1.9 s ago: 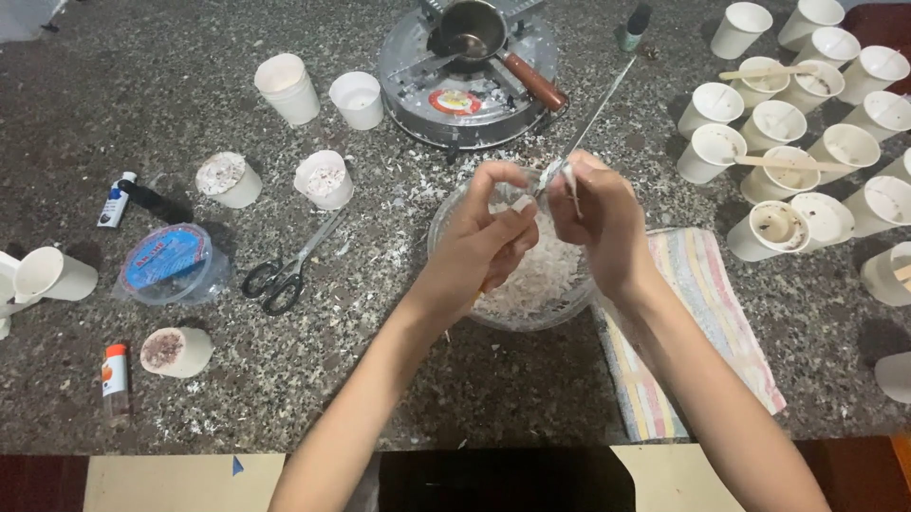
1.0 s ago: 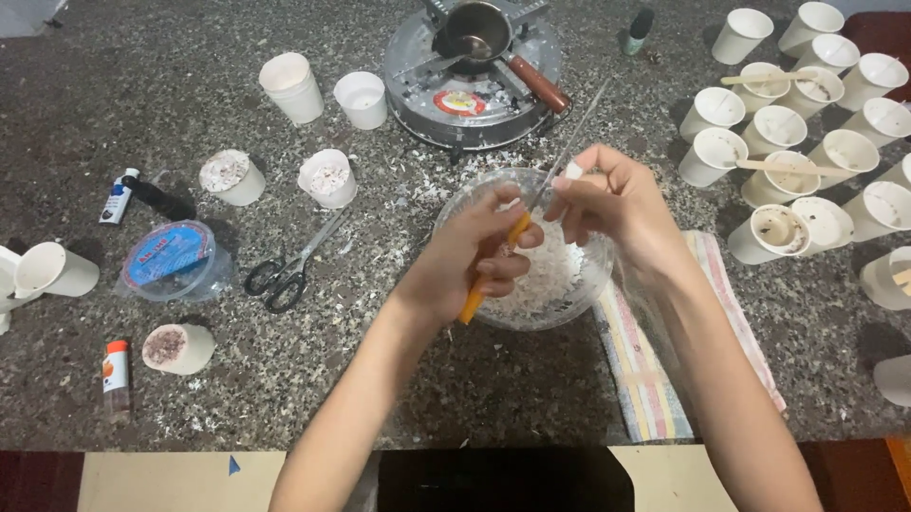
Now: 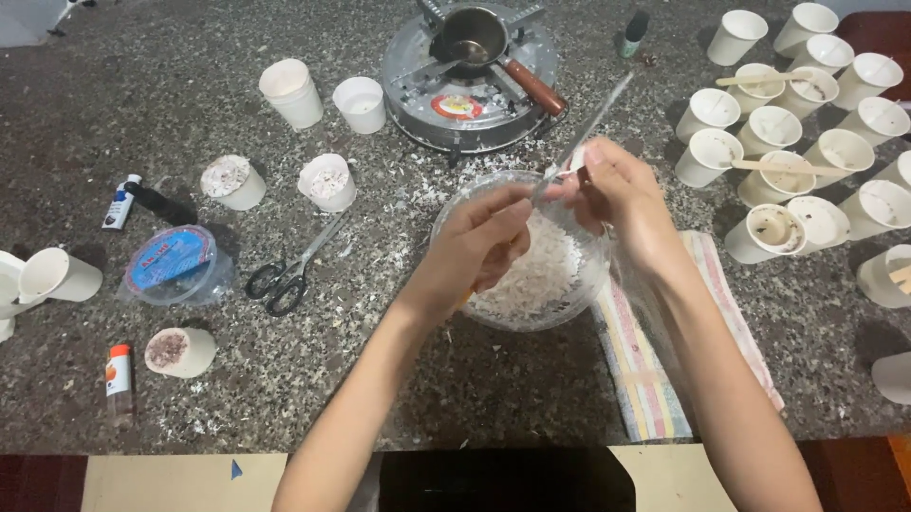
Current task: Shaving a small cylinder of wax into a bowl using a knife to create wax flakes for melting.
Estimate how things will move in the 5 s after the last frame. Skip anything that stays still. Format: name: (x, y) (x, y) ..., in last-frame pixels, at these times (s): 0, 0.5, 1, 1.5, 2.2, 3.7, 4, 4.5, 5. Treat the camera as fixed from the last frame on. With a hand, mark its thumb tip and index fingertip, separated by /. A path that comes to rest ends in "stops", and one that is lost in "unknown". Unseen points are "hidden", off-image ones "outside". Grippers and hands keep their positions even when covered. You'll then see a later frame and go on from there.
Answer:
knife with orange handle: (544, 186) (559, 201) (560, 200) (556, 193) (573, 210) (583, 215) (583, 214) (574, 211) (567, 199)
small white wax candle piece: (576, 161) (567, 172) (568, 177) (560, 184) (576, 178) (586, 180) (585, 179) (577, 186) (575, 181)
left hand: (529, 205)/(552, 190) (543, 219)/(560, 162) (549, 216)/(566, 165) (539, 210)/(553, 177) (559, 225)/(570, 163) (566, 232)/(578, 160) (567, 231)/(575, 162) (566, 227)/(572, 171) (550, 217)/(573, 170)
right hand: (592, 146)/(568, 181) (572, 174)/(551, 199) (560, 161)/(548, 208) (577, 185)/(554, 217) (573, 161)/(552, 200) (593, 169)/(552, 195) (596, 169)/(549, 197) (587, 174)/(550, 202) (585, 188)/(548, 206)

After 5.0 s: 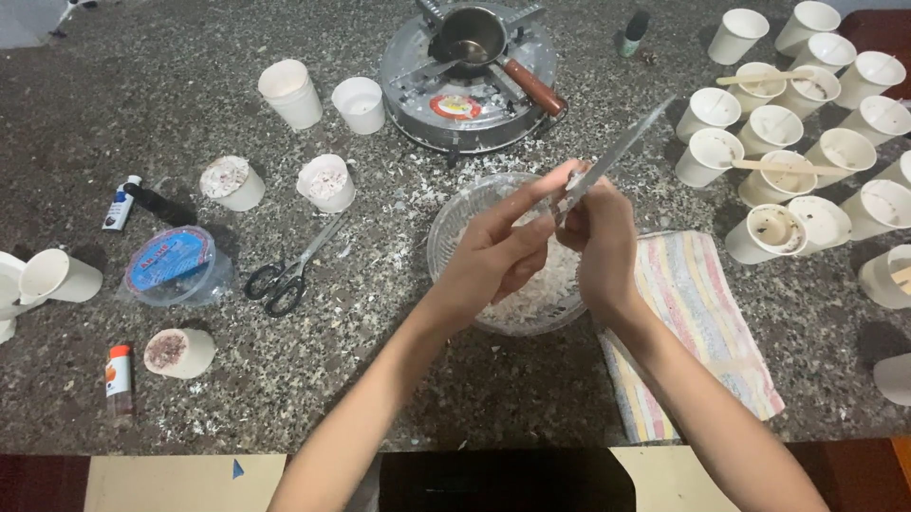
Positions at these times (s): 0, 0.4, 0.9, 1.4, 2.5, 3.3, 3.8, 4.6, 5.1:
knife with orange handle: (567, 201) (571, 210) (570, 205) (548, 195) (555, 193) (555, 192) (545, 186) (555, 195) (542, 183)
small white wax candle piece: (575, 182) (574, 189) (580, 179) (569, 182) (560, 164) (557, 177) stops
left hand: (550, 219)/(573, 171) (559, 223)/(572, 172) (559, 218)/(573, 173) (533, 205)/(555, 176) (540, 208)/(553, 147) (540, 208)/(560, 170) (524, 200)/(555, 167) (545, 211)/(554, 154) (521, 196)/(550, 161)
right hand: (585, 190)/(548, 207) (577, 192)/(549, 215) (585, 191)/(562, 223) (583, 164)/(565, 218) (574, 182)/(547, 204) (561, 190)/(533, 224) (568, 178)/(556, 218) (572, 187)/(559, 215) (577, 174)/(557, 211)

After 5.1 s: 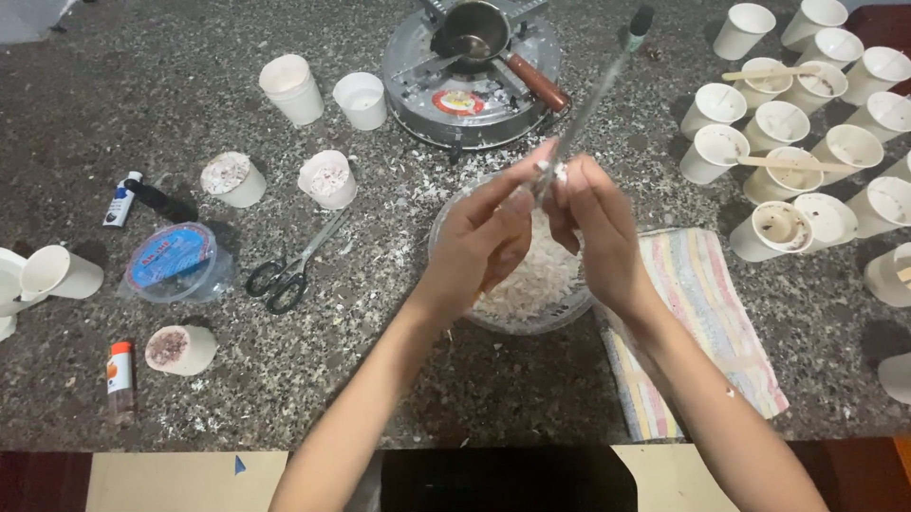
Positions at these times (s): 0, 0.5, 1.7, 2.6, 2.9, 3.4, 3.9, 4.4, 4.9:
knife with orange handle: (545, 178) (558, 188) (555, 191) (549, 183) (571, 197) (573, 201) (566, 195) (570, 199) (564, 194)
small white wax candle piece: (559, 174) (558, 169) (564, 175) (563, 174) (575, 167) (585, 162) (578, 164) (579, 169) (567, 177)
left hand: (524, 191)/(553, 156) (542, 203)/(567, 159) (534, 204)/(560, 176) (527, 190)/(560, 153) (557, 214)/(569, 149) (555, 218)/(571, 157) (552, 210)/(573, 157) (555, 213)/(572, 165) (549, 209)/(567, 180)
right hand: (580, 169)/(559, 207) (579, 174)/(567, 213) (580, 179)/(571, 221) (577, 175)/(572, 216) (596, 169)/(584, 191) (612, 141)/(582, 176) (594, 168)/(576, 190) (596, 181)/(560, 179) (575, 194)/(543, 181)

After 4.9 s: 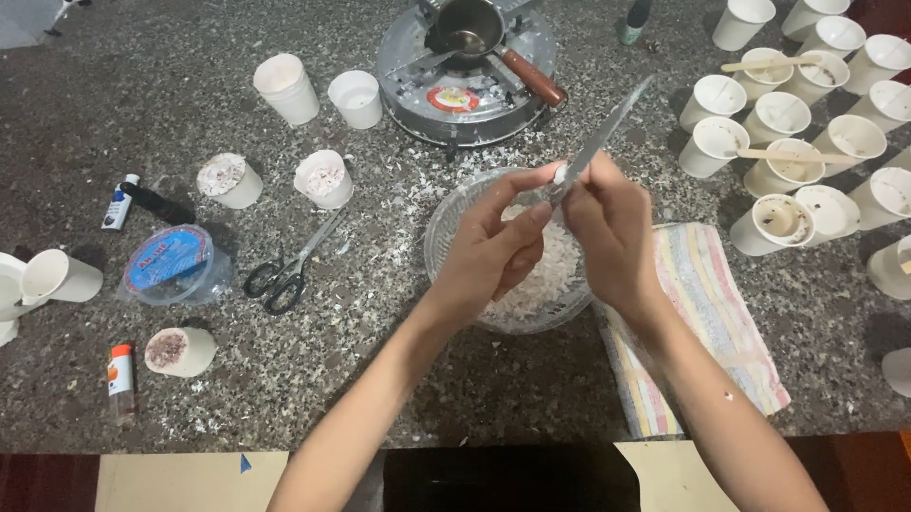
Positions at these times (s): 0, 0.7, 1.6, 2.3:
knife with orange handle: (559, 191) (545, 182) (554, 186) (537, 173)
small white wax candle piece: (562, 174) (569, 170) (577, 162) (577, 168)
left hand: (544, 207)/(562, 176) (527, 196)/(554, 176) (542, 196)/(553, 143) (522, 190)/(539, 140)
right hand: (571, 190)/(538, 178) (580, 183)/(576, 209) (580, 174)/(569, 173) (570, 163)/(568, 175)

